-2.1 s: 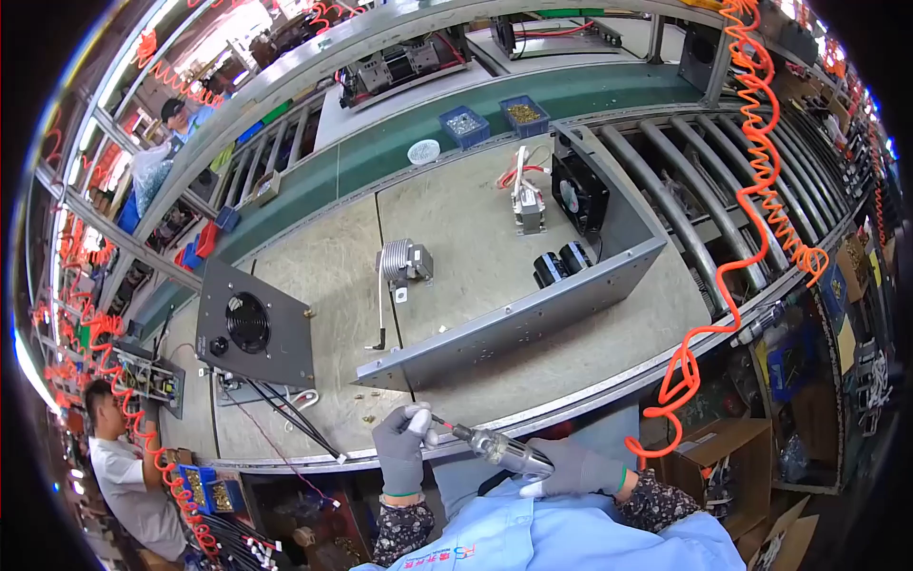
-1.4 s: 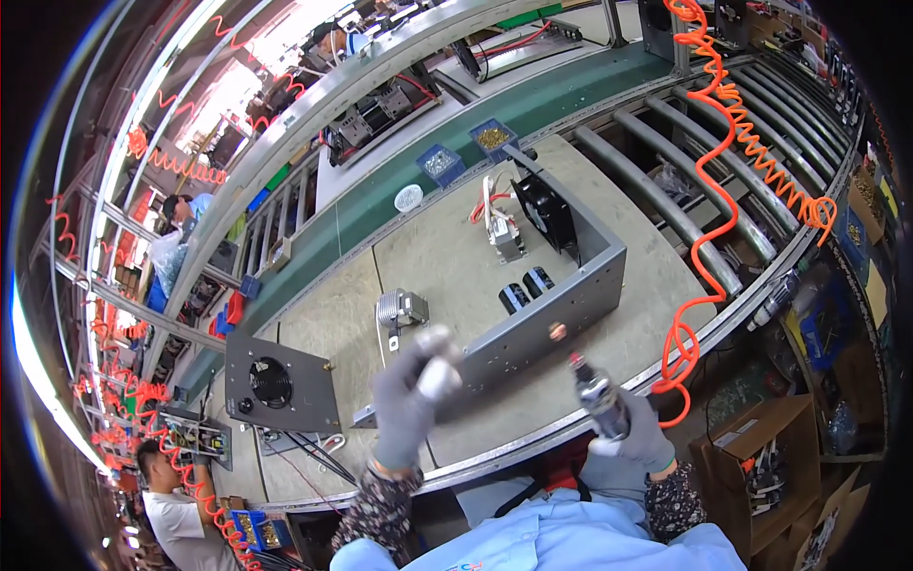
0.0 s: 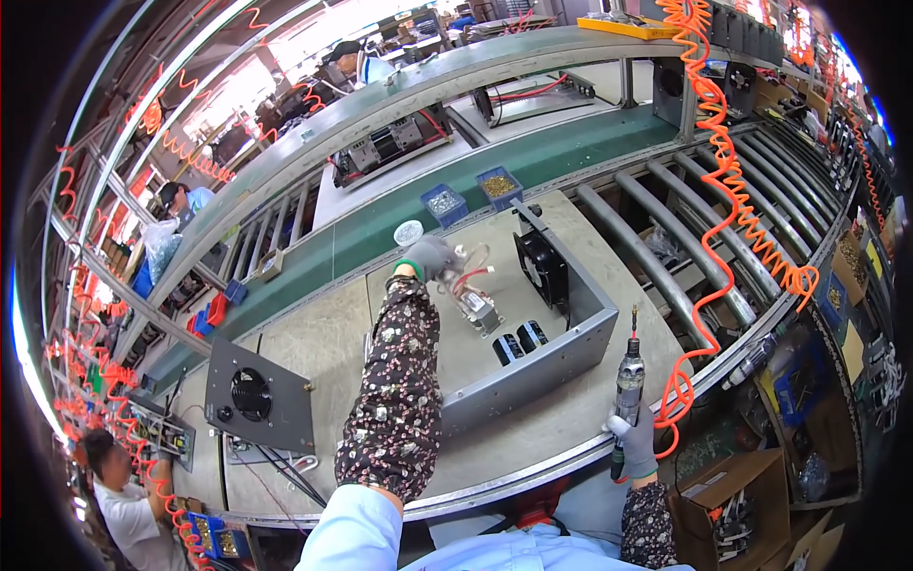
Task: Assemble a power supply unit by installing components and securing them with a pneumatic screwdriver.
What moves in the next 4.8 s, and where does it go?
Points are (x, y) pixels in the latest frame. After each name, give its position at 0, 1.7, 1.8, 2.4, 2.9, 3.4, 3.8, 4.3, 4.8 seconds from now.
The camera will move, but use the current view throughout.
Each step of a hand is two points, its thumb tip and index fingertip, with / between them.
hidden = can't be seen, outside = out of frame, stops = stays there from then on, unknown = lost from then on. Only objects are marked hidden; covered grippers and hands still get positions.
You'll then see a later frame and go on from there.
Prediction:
pneumatic screwdriver with red-collared bit: (629, 393) (637, 442) (635, 442) (631, 425) (634, 415) (661, 435) (669, 439) stops
small transformer with red and white wires: (478, 310) (482, 312) (481, 312) (467, 316) (475, 316) (475, 316) (477, 323) (473, 320) (457, 323)
grey metal chassis with fan and capacitors: (542, 357) (542, 357) (542, 357) (542, 357) (526, 379) (541, 391) stops
small brass screw: (635, 310) (608, 364) (606, 364) (598, 353) (602, 346) (624, 362) (642, 375) hidden hidden
left hand: (457, 259)/(461, 255) (457, 299)/(473, 259) (459, 308)/(477, 270) (476, 293)/(467, 276) (547, 366)/(549, 340) (519, 335)/(527, 305) (488, 312)/(489, 294) (497, 340)/(479, 334) (479, 332)/(490, 323)
right hand: (607, 422)/(613, 405) (623, 478)/(637, 458) (621, 479)/(635, 459) (614, 466)/(632, 446) (620, 458)/(634, 438) (645, 475)/(662, 454) (651, 481)/(669, 461) stops

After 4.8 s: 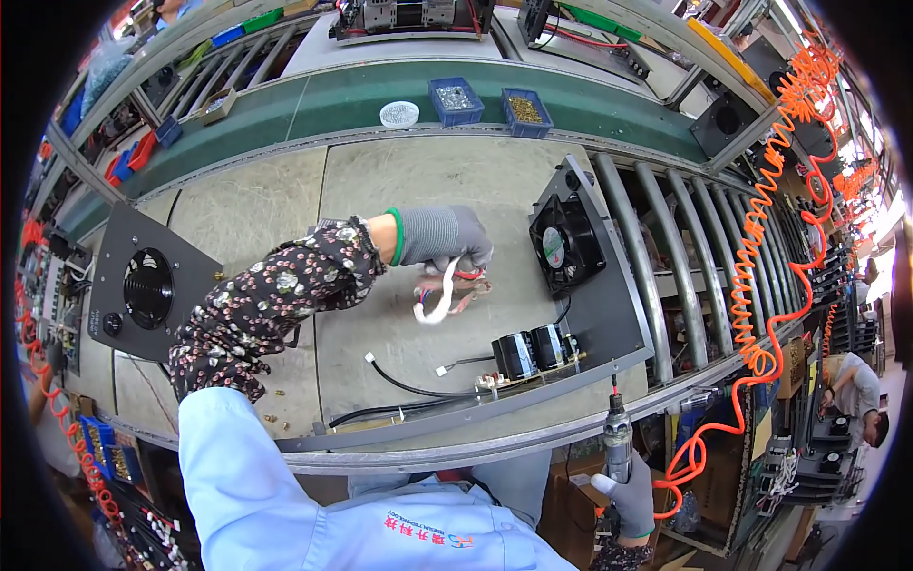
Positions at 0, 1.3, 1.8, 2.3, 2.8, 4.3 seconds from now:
pneumatic screwdriver with red-collared bit: (618, 445) (617, 448) (616, 449) (617, 458) (622, 475) (634, 478)
small transformer with red and white wires: (456, 257) (467, 254) (466, 271) (466, 266) (522, 236) (581, 351)
left hand: (467, 270)/(477, 260) (479, 259)/(477, 244) (449, 285)/(479, 245) (452, 294)/(479, 241) (481, 224)/(504, 228) (585, 342)/(562, 350)
right hand: (593, 478)/(608, 462) (593, 480)/(609, 460) (590, 482)/(607, 461) (588, 487)/(610, 467) (596, 499)/(617, 479) (602, 498)/(626, 480)

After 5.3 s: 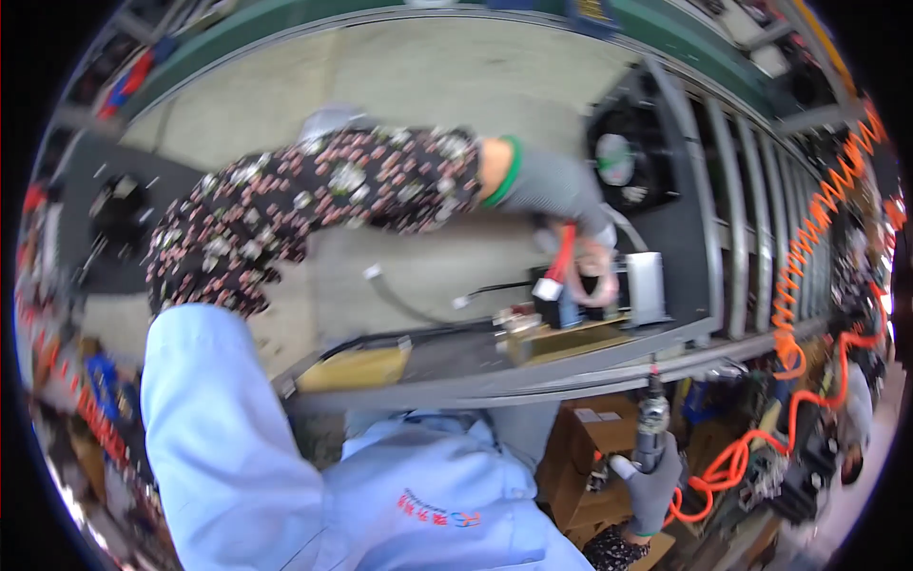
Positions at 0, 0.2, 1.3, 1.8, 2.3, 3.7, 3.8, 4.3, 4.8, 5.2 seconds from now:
pneumatic screwdriver with red-collared bit: (652, 431) (621, 432) (500, 446) (507, 447) (523, 443) (575, 402) stops
small transformer with red and white wires: (636, 287) (678, 272) stops
small brass screw: hidden hidden (389, 393) (441, 398) (471, 403) (605, 326) stops
left hand: (601, 236)/(590, 239) (492, 136)/(490, 109) (374, 383)/(385, 378) (437, 390)/(438, 377) (476, 394)/(465, 388) (615, 225)/(586, 219) (620, 226)/(591, 222) (628, 202)/(601, 209) (618, 183)/(599, 198) (615, 197)/(594, 201)
right hand: (611, 459)/(644, 442) (587, 468)/(616, 446) (491, 491)/(520, 451) (499, 490)/(529, 451) (514, 484)/(548, 441) (551, 441)/(566, 418) (552, 441)/(566, 418) (553, 436)/(571, 407) (552, 433)/(576, 409) (552, 438)/(576, 414)

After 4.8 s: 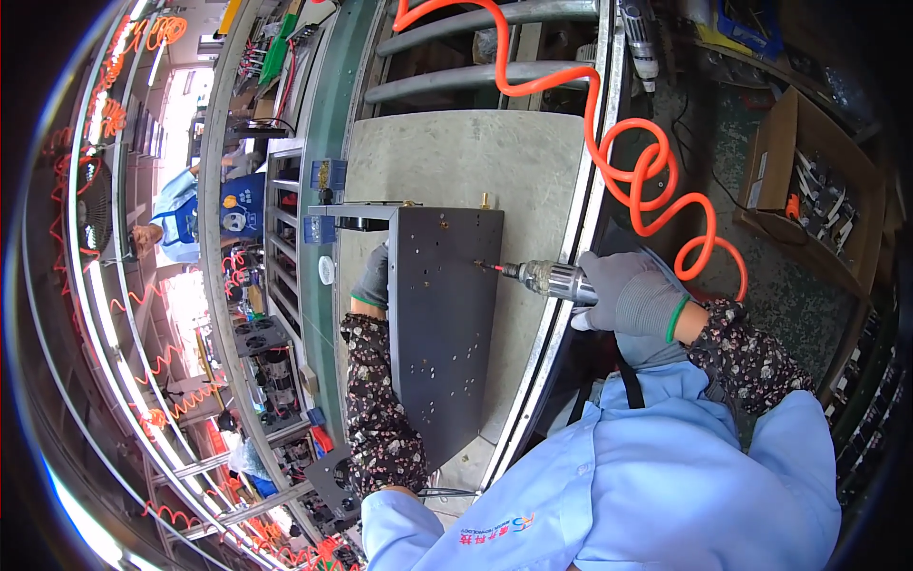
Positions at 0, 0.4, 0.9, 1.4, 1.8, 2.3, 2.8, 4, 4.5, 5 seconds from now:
pneumatic screwdriver with red-collared bit: (562, 283) (560, 287) (571, 290) (584, 326) (559, 372) (569, 376) (569, 364) (568, 276) (592, 261) (590, 281)
small brass screw: hidden hidden hidden hidden hidden (492, 431) (495, 381) (469, 263) hidden hidden
left hand: (389, 240)/(409, 241) (394, 246)/(413, 243) (415, 245)/(427, 245) (365, 417)/(366, 407) (478, 435)/(468, 436) (480, 439)/(484, 425) (484, 389)/(485, 375) (435, 309)/(444, 297) (492, 266)/(499, 256) (485, 266)/(494, 260)
right hand: (581, 326)/(595, 279) (578, 332)/(594, 284) (593, 331)/(602, 285) (600, 366)/(608, 321) (585, 407)/(585, 359) (594, 411)/(590, 361) (596, 401)/(592, 347) (590, 329)/(598, 276) (609, 305)/(619, 258) (608, 327)/(613, 271)

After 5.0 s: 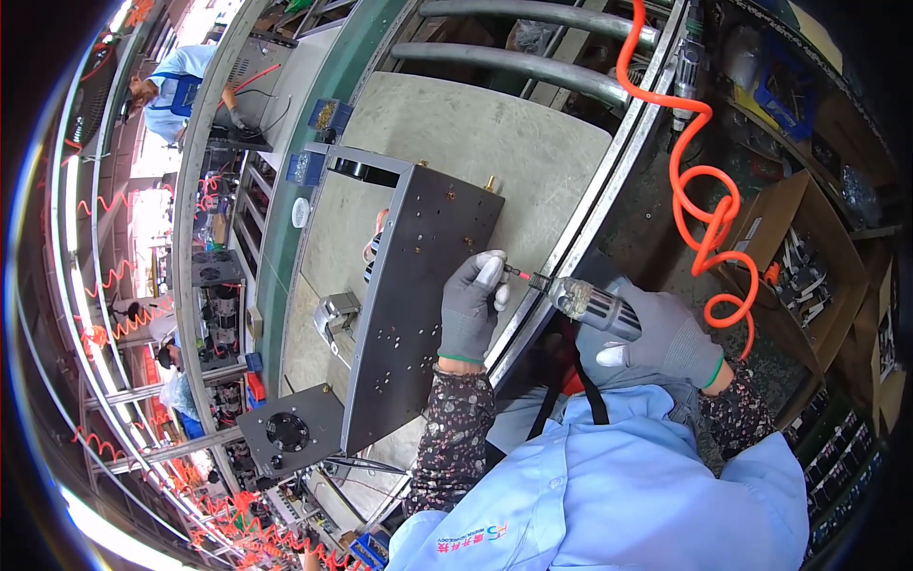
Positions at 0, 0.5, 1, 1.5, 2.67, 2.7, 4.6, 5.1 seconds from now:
pneumatic screwdriver with red-collared bit: (595, 307) (599, 329) (581, 273) (568, 250) (561, 244) (558, 245) hidden hidden
left hand: (490, 260)/(499, 256) (496, 300)/(502, 308) (344, 197)/(350, 189) (407, 191)/(422, 203) (403, 196)/(416, 191) (402, 192)/(415, 191) (572, 320)/(544, 296) (561, 327)/(538, 293)
right hand: (603, 359)/(618, 303) (621, 377)/(625, 317) (588, 331)/(608, 285) (576, 302)/(600, 259) (578, 293)/(595, 248) (577, 293)/(593, 249) (724, 349)/(730, 340) (712, 415)/(719, 407)

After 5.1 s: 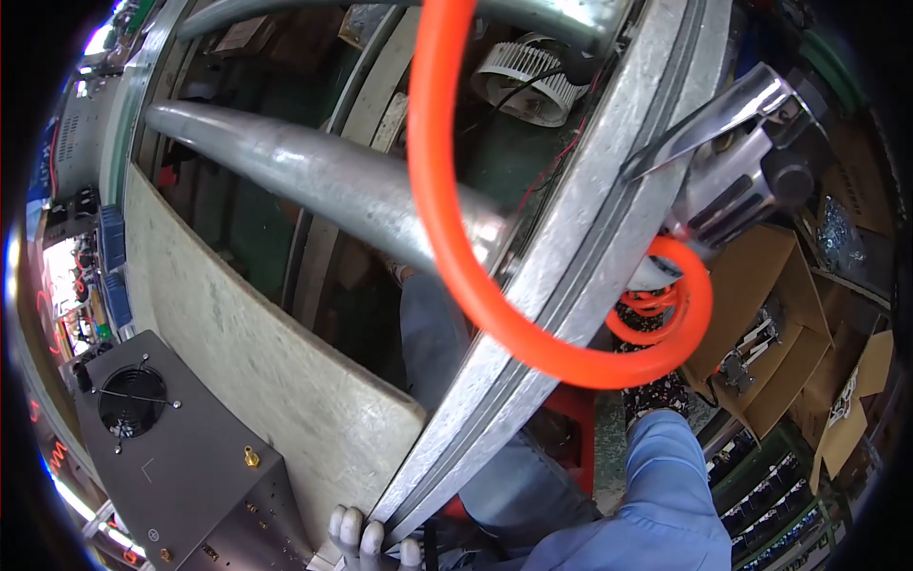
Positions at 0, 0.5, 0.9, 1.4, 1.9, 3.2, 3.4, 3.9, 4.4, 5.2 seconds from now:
pneumatic screwdriver with red-collared bit: hidden hidden hidden hidden hidden (543, 504) (506, 551) (414, 524) (296, 468) hidden
left hand: (410, 544)/(372, 520) (398, 538)/(359, 516) (387, 531)/(344, 508) (382, 529)/(333, 506) (383, 530)/(333, 508) outside/(409, 538) outside/(388, 561) (426, 560)/(388, 531) (318, 494)/(281, 480) (391, 418)/(286, 345)
right hand: (635, 436)/(643, 426) (584, 309)/(594, 301) (586, 270)/(594, 265) (605, 256)/(613, 255) (599, 260)/(595, 253) (590, 513)/(575, 487) (548, 563)/(522, 535) (398, 547)/(382, 539) (576, 436)/(574, 431) (619, 237)/(616, 240)

